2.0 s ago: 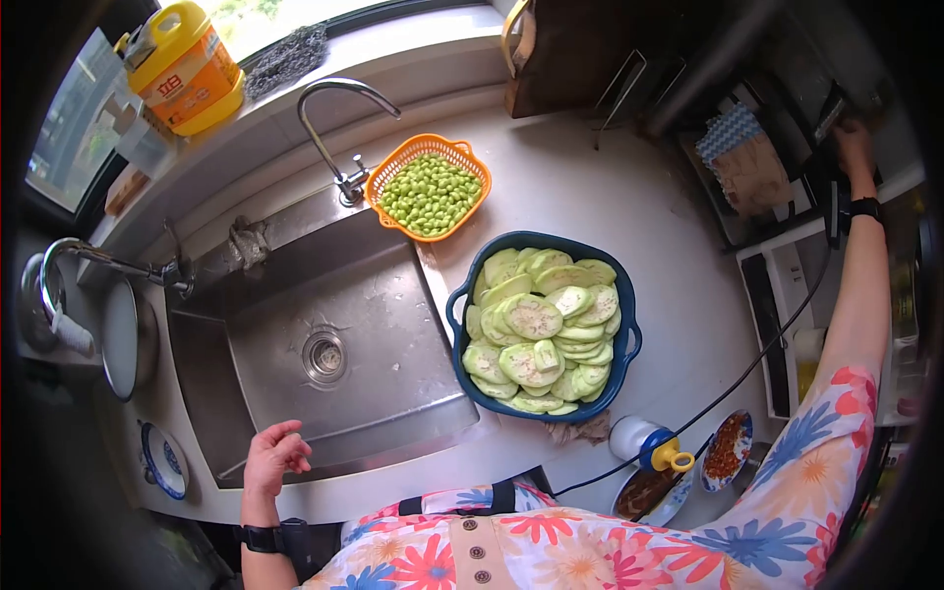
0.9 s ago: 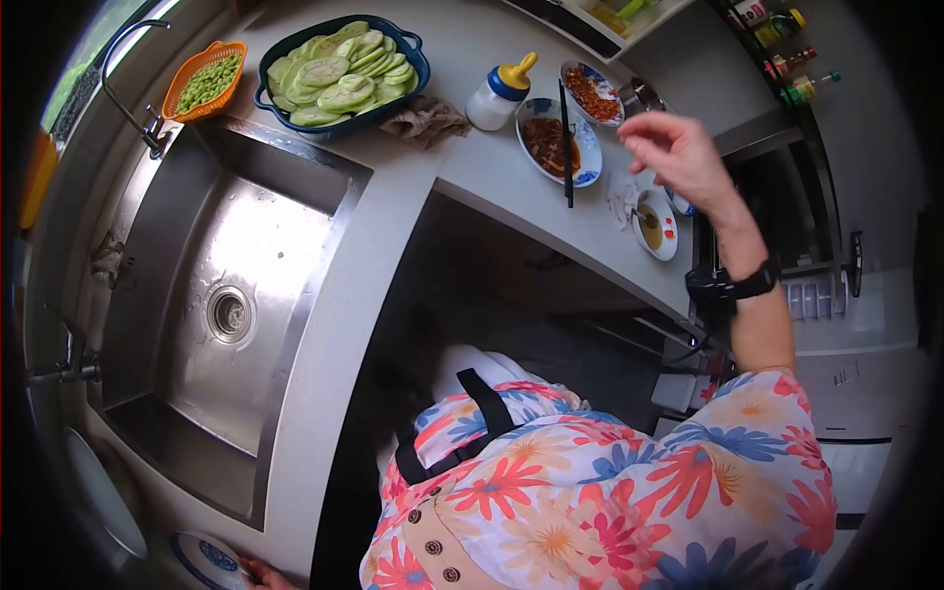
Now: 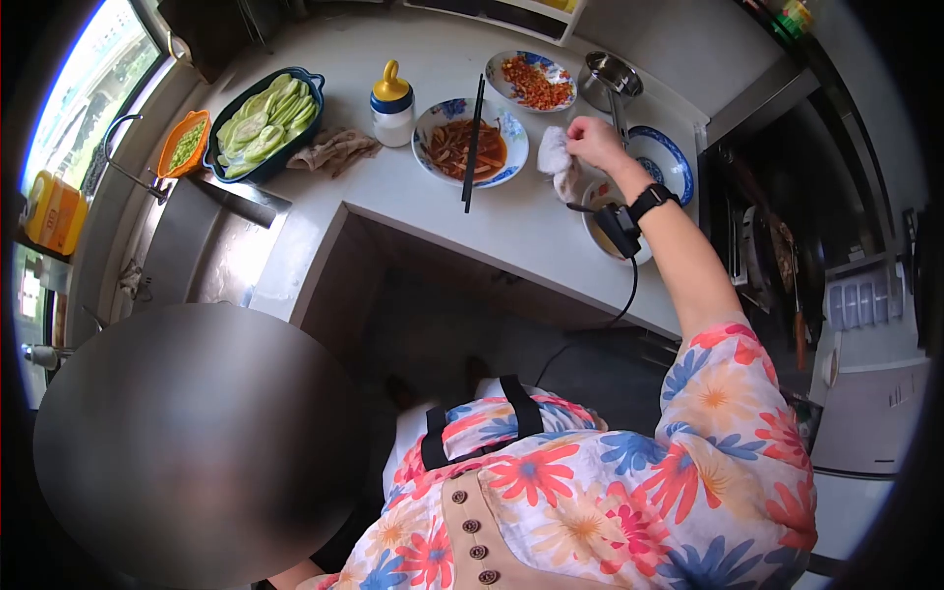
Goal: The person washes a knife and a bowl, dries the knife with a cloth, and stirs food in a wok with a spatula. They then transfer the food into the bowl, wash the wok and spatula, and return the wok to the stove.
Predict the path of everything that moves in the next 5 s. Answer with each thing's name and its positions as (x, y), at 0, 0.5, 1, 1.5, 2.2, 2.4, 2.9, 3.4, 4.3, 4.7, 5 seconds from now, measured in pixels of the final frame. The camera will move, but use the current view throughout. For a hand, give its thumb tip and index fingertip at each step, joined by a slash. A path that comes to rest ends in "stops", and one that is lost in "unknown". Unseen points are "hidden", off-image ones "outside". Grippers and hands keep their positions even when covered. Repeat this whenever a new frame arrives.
blue-and-white patterned bowl: hidden hidden (137, 394) (149, 354) (252, 347) (312, 357) (476, 370) (608, 335) (699, 271) stops
white cloth: (558, 159) (559, 130) (240, 295) (183, 307) (307, 329) (404, 316) (517, 220) (520, 201) stops
metal spatula with wooden handle: hidden hidden hidden hidden (797, 310) (797, 310) (797, 310) (797, 310) (843, 291) (828, 297) (834, 299)
left hand: (192, 440)/(191, 434) (151, 432)/(139, 418) (140, 424)/(128, 406) (163, 396)/(165, 381) (240, 387)/(255, 352) (289, 395)/(304, 354) (444, 410)/(452, 376) (559, 349)/(570, 332) (681, 281)/(670, 280) (685, 265)/(670, 242) (733, 194)/(711, 170)
right hand: (572, 148)/(575, 142) (588, 90)/(566, 80) (218, 259)/(209, 256) (169, 309)/(162, 304) (263, 272)/(259, 267) (408, 272)/(394, 268) (522, 254)/(535, 210) (694, 369)/(699, 350) (856, 310)/(858, 303) stops

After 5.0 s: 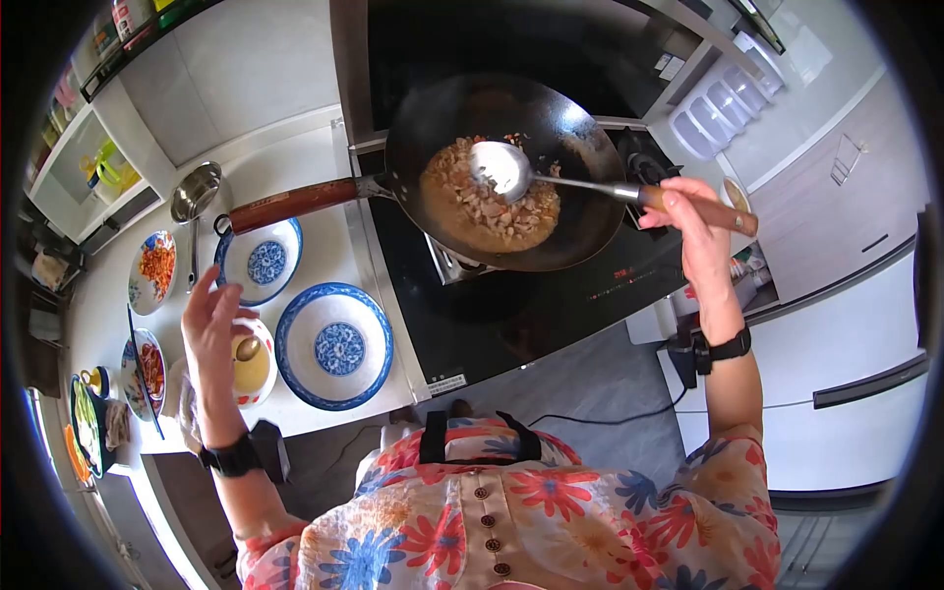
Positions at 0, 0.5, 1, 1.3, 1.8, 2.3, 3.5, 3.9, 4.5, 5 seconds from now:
metal spatula with wooden handle: (617, 190) (621, 157) (626, 143) (664, 131) (652, 120) (598, 96) (683, 129) (656, 113) (574, 119) (572, 95)
left hand: (233, 290)/(220, 271) (231, 217)/(233, 204) stops
right hand: (676, 194)/(672, 182) (677, 133)/(669, 138) (683, 139)/(675, 130) (717, 102)/(711, 110) (695, 88)/(691, 94) (637, 89)/(632, 82) (709, 82)/(708, 92) (688, 86)/(683, 87) (618, 112)/(609, 103) (616, 61)/(612, 63)

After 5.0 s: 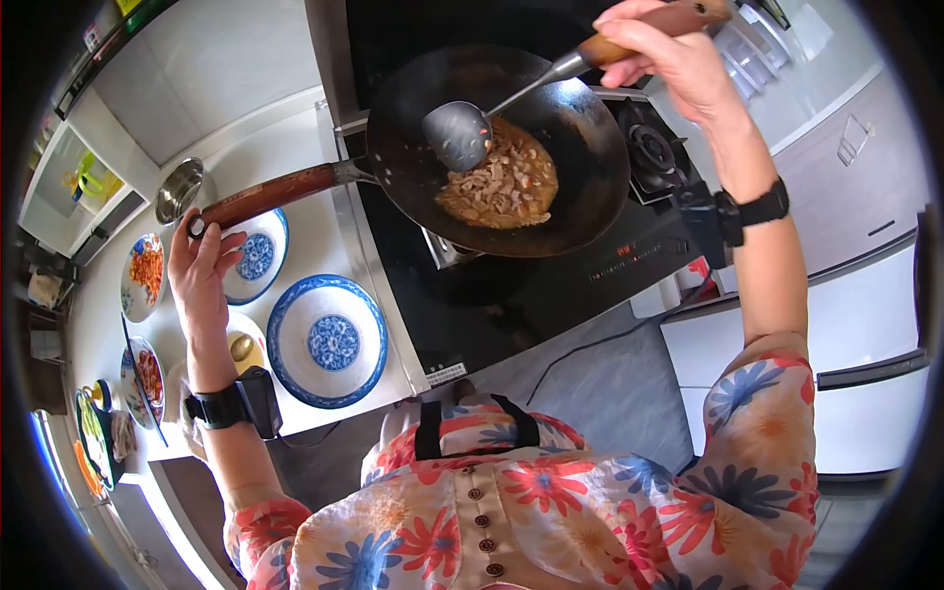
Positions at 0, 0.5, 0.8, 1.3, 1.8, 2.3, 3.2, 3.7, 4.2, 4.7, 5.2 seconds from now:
metal spatula with wooden handle: (572, 63) (653, 114) (675, 89) (644, 80) (544, 180) (508, 249) (487, 234) stops
pair of black chopsticks: (142, 383) (142, 383) (142, 383) (142, 383) (142, 383) (140, 377) (456, 359) (622, 182) (617, 155) (649, 166) (794, 342)
left hand: (211, 225)/(202, 208) (210, 225)/(203, 207) (210, 225)/(202, 208) (216, 231)/(194, 215) (173, 409)/(161, 399) (162, 434)/(154, 424) (437, 399)/(443, 373) (508, 403)/(507, 374) (425, 436)/(423, 413) (404, 432)/(404, 409) (406, 423)/(406, 402)
right hand: (623, 25)/(618, 28) (733, 105)/(714, 84) (719, 53)/(711, 57) (687, 57)/(680, 53) (547, 236)/(534, 216) (515, 283)/(477, 270) (533, 344)/(514, 335) (642, 190)/(635, 185) (635, 144)/(623, 152) (727, 159)/(702, 165) (806, 215)/(805, 253)

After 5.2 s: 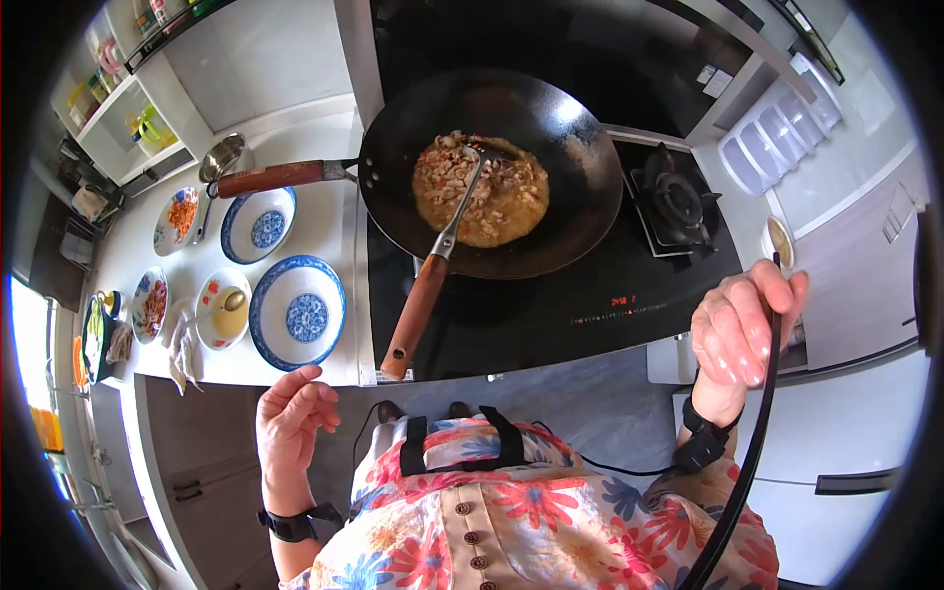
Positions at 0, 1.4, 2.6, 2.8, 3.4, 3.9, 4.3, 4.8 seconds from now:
pair of black chopsticks: (755, 435) (622, 203) (583, 194) (591, 192) (610, 192) (612, 200) (612, 202) (595, 192)
left hand: (310, 388)/(318, 372) (307, 394)/(316, 381) (311, 394)/(319, 380) (306, 397)/(314, 384) (307, 395)/(315, 381) (307, 397)/(316, 384) (309, 402)/(317, 388) (291, 400)/(298, 387)
right hand: (797, 263)/(783, 312) (661, 189)/(644, 193) (608, 177)/(598, 179) (616, 174)/(606, 176) (652, 170)/(637, 180) (677, 185)/(655, 192) (677, 188)/(655, 194) (689, 195)/(663, 199)

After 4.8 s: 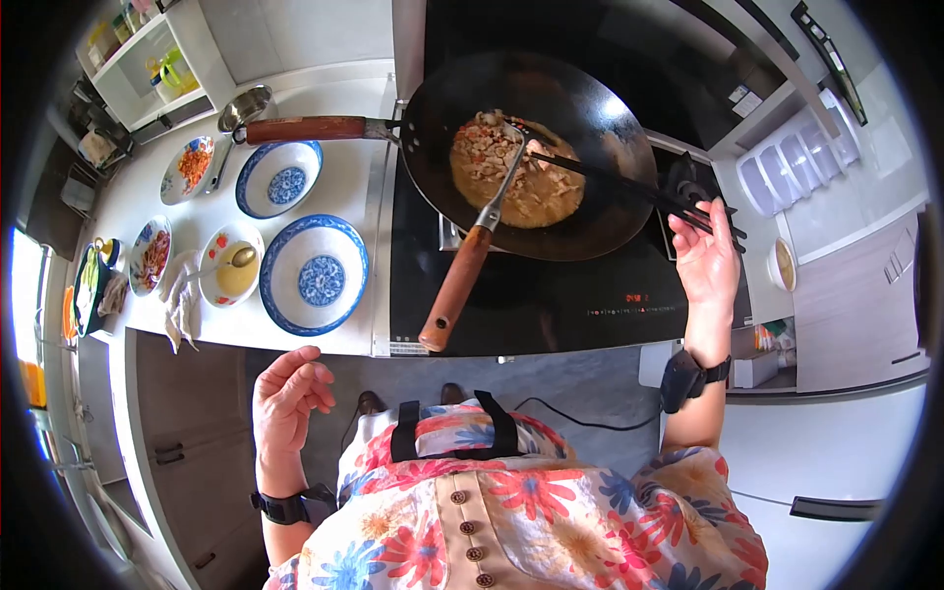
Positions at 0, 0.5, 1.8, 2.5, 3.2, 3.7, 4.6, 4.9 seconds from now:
metal spatula with wooden handle: (487, 220) (487, 220) (487, 220) (487, 220) (521, 214) (653, 196) (659, 204) (622, 211)
pair of black chopsticks: (637, 189) (350, 553) (149, 262) stops
small white bowl with red flowers: (232, 265) (232, 265) (232, 265) (207, 255) (221, 228) stops
left hand: (307, 367)/(316, 353) (207, 360)/(216, 352) (170, 370)/(180, 363) (206, 284)/(210, 273) (261, 307)/(268, 297) (214, 196)/(216, 180) (242, 142)/(250, 126) (244, 140)/(249, 125)
right hand: (726, 206)/(702, 205) (426, 293)/(360, 373) (164, 338)/(154, 331) (427, 419)/(416, 400) (512, 266)/(511, 238) (717, 208)/(715, 200) (718, 216)/(714, 214) (702, 230)/(695, 222)

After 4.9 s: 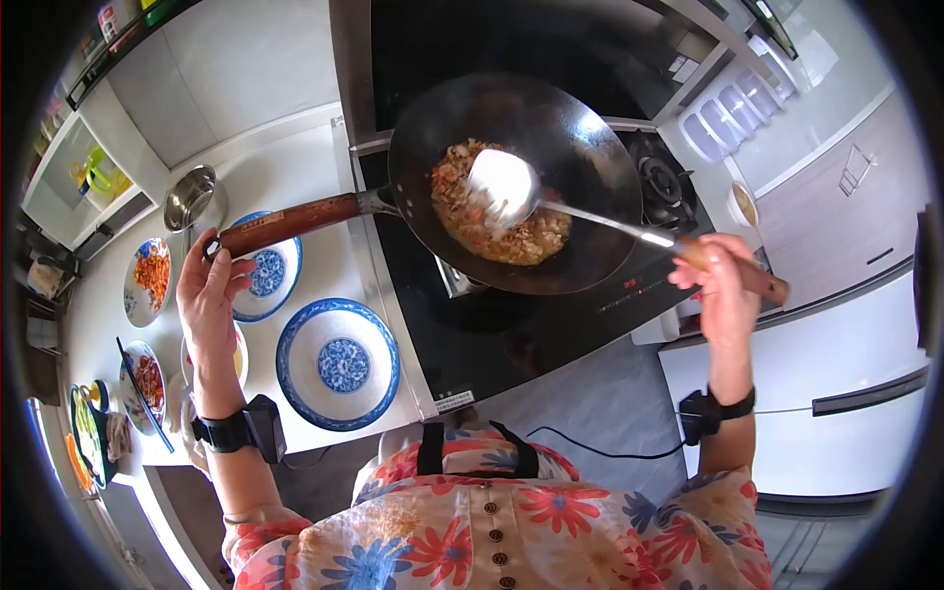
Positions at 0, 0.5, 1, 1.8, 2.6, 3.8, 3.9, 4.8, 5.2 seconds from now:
metal spatula with wooden handle: (634, 232) (688, 199) (642, 139) (592, 106) (639, 215) (633, 180) (647, 203) (631, 132) (612, 118)
left hand: (221, 251)/(217, 229) (221, 253)/(217, 231) (224, 254)/(218, 231) (222, 252)/(218, 230) (222, 254)/(217, 230) (221, 252)/(216, 229) (219, 254)/(214, 231) (219, 300)/(213, 277) (221, 261)/(215, 241)
right hand: (716, 244)/(705, 235) (748, 202)/(741, 200) (688, 155)/(685, 144) (646, 66)/(634, 63) (711, 214)/(700, 219) (699, 173)/(690, 170) (717, 195)/(708, 198) (677, 148)/(675, 136) (678, 126)/(669, 108)

